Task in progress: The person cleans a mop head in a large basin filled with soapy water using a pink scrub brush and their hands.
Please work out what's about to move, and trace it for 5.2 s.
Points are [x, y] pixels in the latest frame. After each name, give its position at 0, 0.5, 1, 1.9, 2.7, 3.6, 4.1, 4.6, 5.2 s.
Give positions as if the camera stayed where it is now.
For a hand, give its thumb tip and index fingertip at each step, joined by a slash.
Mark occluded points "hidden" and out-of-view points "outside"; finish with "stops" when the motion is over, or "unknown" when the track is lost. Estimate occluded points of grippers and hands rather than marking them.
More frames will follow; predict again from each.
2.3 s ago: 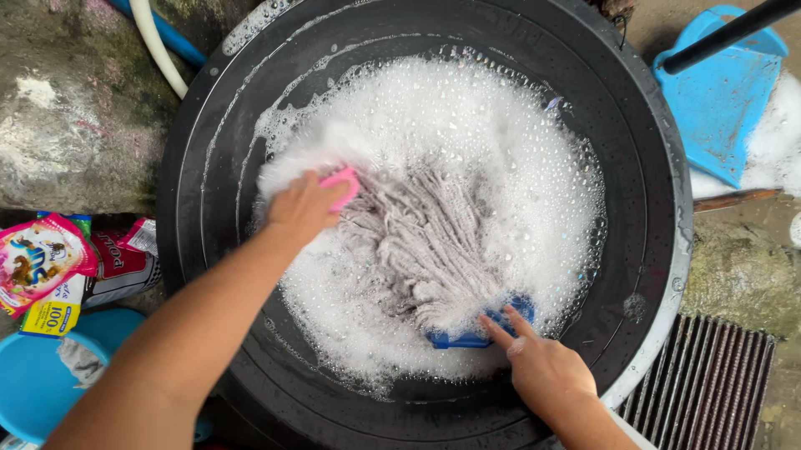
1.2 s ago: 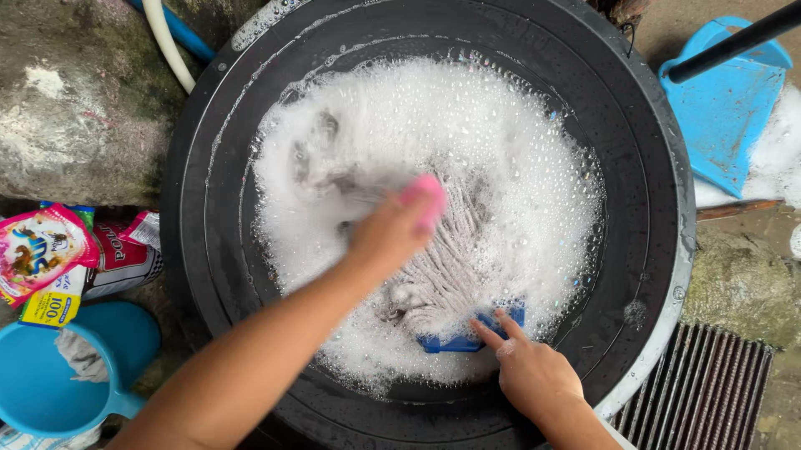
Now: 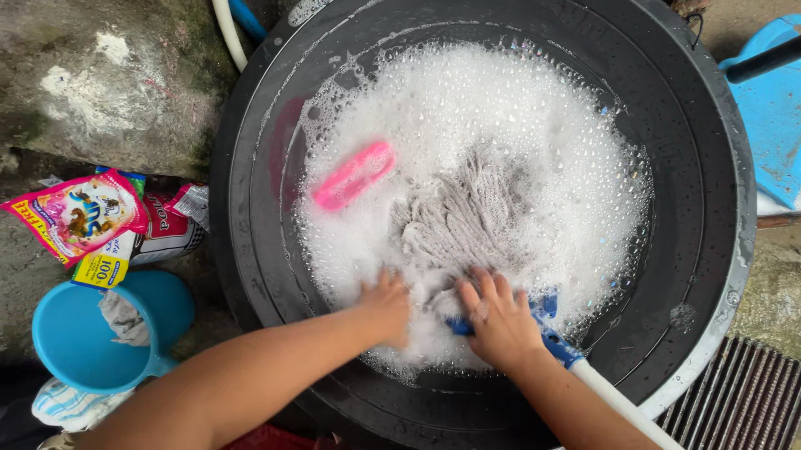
pink scrub brush: [354, 175] [354, 175] [366, 181] [373, 178] [394, 196] [344, 167] [379, 186] [362, 150] [296, 135]
gray string mop with blue clamp and white handle: [469, 247] [473, 246] [458, 243] [448, 254] [448, 262] [431, 244] [437, 260] [432, 250] [428, 262]
left hand: [391, 342]/[391, 300] [388, 227]/[407, 221] [374, 214]/[367, 152] [378, 216]/[399, 188] [416, 226]/[407, 203] [365, 201]/[372, 173] [392, 228]/[404, 199] [373, 186]/[372, 153] [344, 158]/[329, 127]
right hand: [475, 338]/[463, 279] [509, 319]/[483, 271] [504, 324]/[496, 286] [503, 330]/[506, 315] [503, 331]/[507, 315] [507, 327]/[508, 310] [501, 330]/[505, 312] [455, 317]/[483, 283] [424, 219]/[424, 222]

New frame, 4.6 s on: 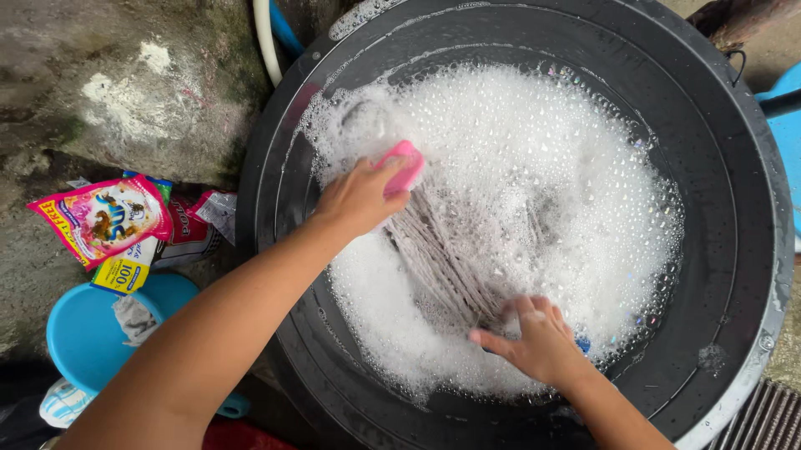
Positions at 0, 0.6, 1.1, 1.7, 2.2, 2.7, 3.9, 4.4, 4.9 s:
pink scrub brush: [396, 171] [354, 168] [485, 295] [423, 220] [508, 305] [504, 316] [534, 350] [490, 315] [414, 243]
gray string mop with blue clamp and white handle: [453, 270] [448, 283] [482, 320] [471, 305] [472, 280] [475, 290] [470, 298] [463, 288] [478, 322]
left hand: [397, 203]/[398, 170] [372, 175]/[359, 144] [469, 312]/[496, 280] [430, 260]/[444, 230] [498, 308]/[485, 285] [496, 343]/[518, 309] [508, 359]/[527, 317] [497, 327]/[475, 303] [397, 253]/[445, 233]
right hand: [474, 341]/[503, 308] [447, 239]/[446, 242] [516, 363]/[527, 357] [533, 368]/[543, 352] [534, 376]/[543, 361] [539, 382]/[545, 369] [530, 387]/[545, 375] [532, 397]/[542, 374] [529, 390]/[539, 368]

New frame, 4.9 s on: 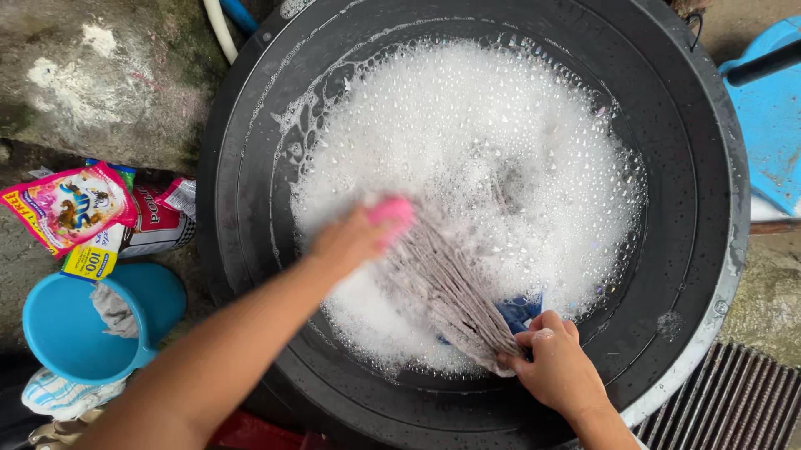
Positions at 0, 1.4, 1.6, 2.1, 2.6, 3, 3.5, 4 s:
pink scrub brush: [387, 220] [318, 138] [322, 149] [391, 200] [480, 307] [481, 310] [408, 241] [357, 210]
gray string mop with blue clamp and white handle: [453, 295] [430, 282] [443, 283] [444, 273] [434, 261] [436, 268] [459, 291] [440, 289]
left hand: [370, 231]/[416, 208] [331, 167]/[326, 123] [342, 169]/[331, 126] [394, 233]/[402, 204] [480, 348]/[503, 308] [461, 328]/[482, 286] [403, 267]/[415, 234] [365, 233]/[364, 192]
right hand: [502, 357]/[513, 336] [414, 215]/[409, 206] [477, 304]/[487, 283] [490, 331]/[499, 319] [491, 342]/[499, 321] [492, 342]/[501, 326] [494, 343]/[509, 328] [490, 353]/[503, 332]

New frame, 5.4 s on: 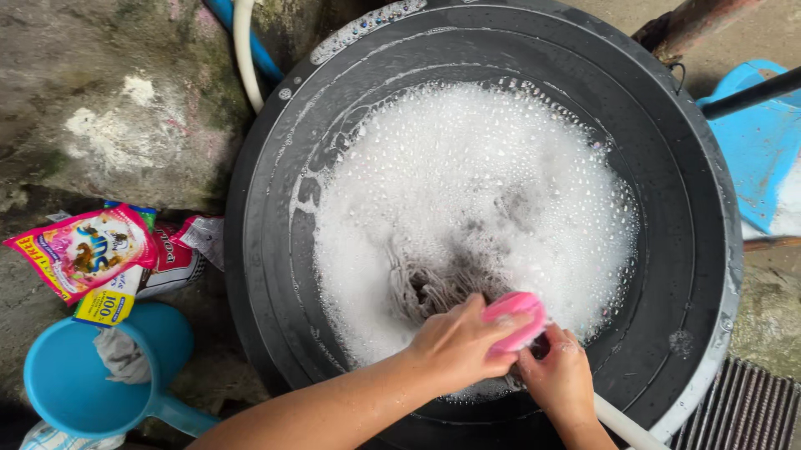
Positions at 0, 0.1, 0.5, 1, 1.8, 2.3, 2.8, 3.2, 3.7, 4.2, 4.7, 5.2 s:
pink scrub brush: [509, 323] [451, 285] [460, 294] [423, 267] [477, 283] [496, 306] [435, 235] [435, 237] [487, 292] [512, 332] [418, 274] [453, 271]
gray string mop with blue clamp and white handle: [453, 290] [481, 322] [486, 330] [481, 324] [496, 331] [489, 343] [484, 321] [483, 320] [485, 330] [479, 307] [485, 318] [490, 315]
left hand: [502, 342]/[520, 292] [453, 320]/[469, 283] [456, 312]/[462, 288] [434, 302]/[435, 270] [472, 325]/[481, 283] [483, 338]/[520, 298] [447, 259]/[468, 228] [438, 261]/[459, 231] [493, 325]/[511, 282] [504, 373]/[525, 323] [431, 301]/[452, 262] [458, 307]/[466, 263]
right hand: [519, 344]/[532, 322] [515, 350]/[530, 329] [513, 364]/[525, 340] [527, 360]/[538, 341] [527, 361]/[541, 346] [526, 364]/[539, 348] [537, 359]/[545, 339] [533, 360]/[540, 338] [530, 355]/[539, 341] [529, 353]/[534, 333] [528, 347]/[541, 332] [539, 333]/[548, 321]

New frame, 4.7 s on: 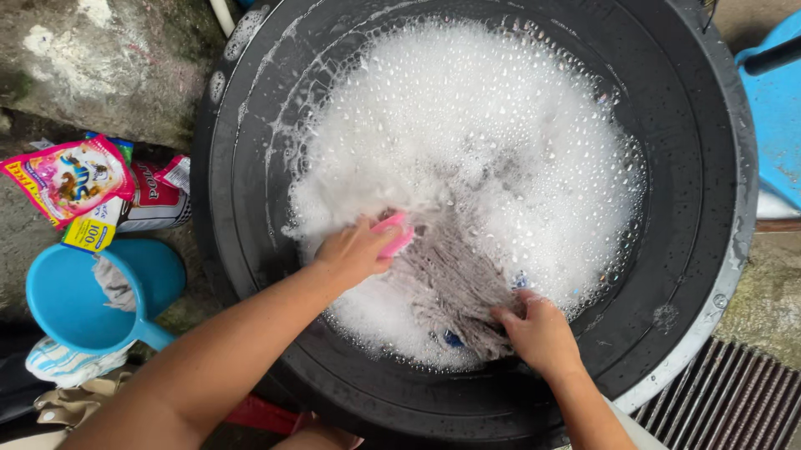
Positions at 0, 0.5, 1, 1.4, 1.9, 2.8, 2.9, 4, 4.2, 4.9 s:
pink scrub brush: [389, 235] [422, 233] [329, 186] [313, 175] [322, 185] [394, 224] [400, 207] [368, 196] [344, 146] [456, 239]
gray string mop with blue clamp and white handle: [458, 283] [464, 280] [424, 279] [430, 276] [432, 274] [446, 279] [444, 275] [444, 267] [441, 277] [456, 289]
left hand: [402, 263]/[424, 225] [426, 269]/[436, 224] [343, 210]/[333, 166] [330, 190]/[314, 151] [338, 203]/[327, 161] [394, 250]/[413, 219] [401, 251]/[411, 219] [354, 216]/[372, 196] [365, 171]/[357, 135] [442, 269]/[456, 234]
right hand: [498, 312]/[516, 299] [510, 298]/[523, 287] [441, 270]/[454, 249] [413, 190]/[444, 176] [456, 255]/[479, 229] [480, 334]/[485, 306] [481, 331]/[481, 309] [490, 332]/[497, 318] stops

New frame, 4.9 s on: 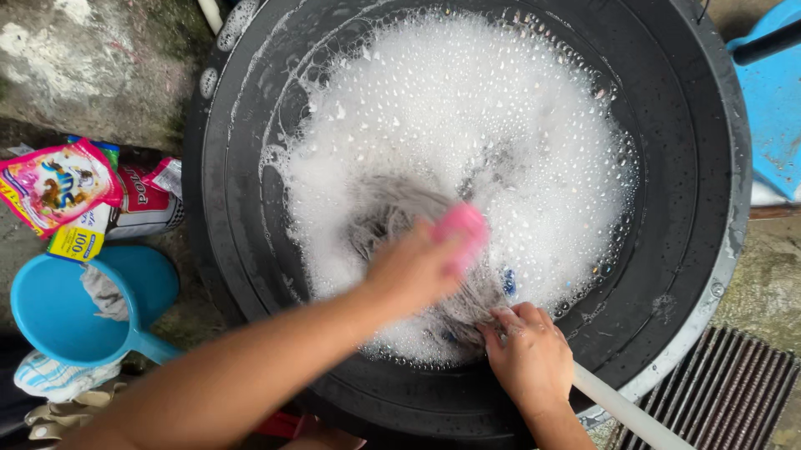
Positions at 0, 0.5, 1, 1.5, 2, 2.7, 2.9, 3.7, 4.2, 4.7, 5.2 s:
pink scrub brush: [456, 240] [463, 296] [386, 229] [396, 220] [455, 281] [420, 229] [459, 262] [331, 176] [360, 186] [373, 197] [498, 255]
gray string mop with blue clamp and white handle: [456, 290] [429, 264] [449, 280] [447, 277] [422, 258] [446, 287] [450, 304] [418, 283] [433, 276] [449, 261] [431, 233]
left hand: [442, 271]/[455, 234] [451, 312]/[478, 282] [416, 256]/[411, 227] [413, 253]/[410, 216] [437, 304]/[457, 265] [422, 272]/[441, 237] [444, 292]/[471, 255] [347, 189]/[338, 157] [370, 209]/[363, 176] [379, 215]/[380, 178] [479, 271]/[492, 221]
right hand: [486, 333]/[494, 322] [484, 343]/[492, 327] [482, 342]/[492, 327] [483, 337]/[494, 322] [480, 343]/[489, 333] [479, 346]/[488, 332] [481, 349]/[490, 335] [402, 260]/[405, 229] [433, 191]/[474, 160] [487, 270]/[510, 240] [496, 309]/[519, 303]

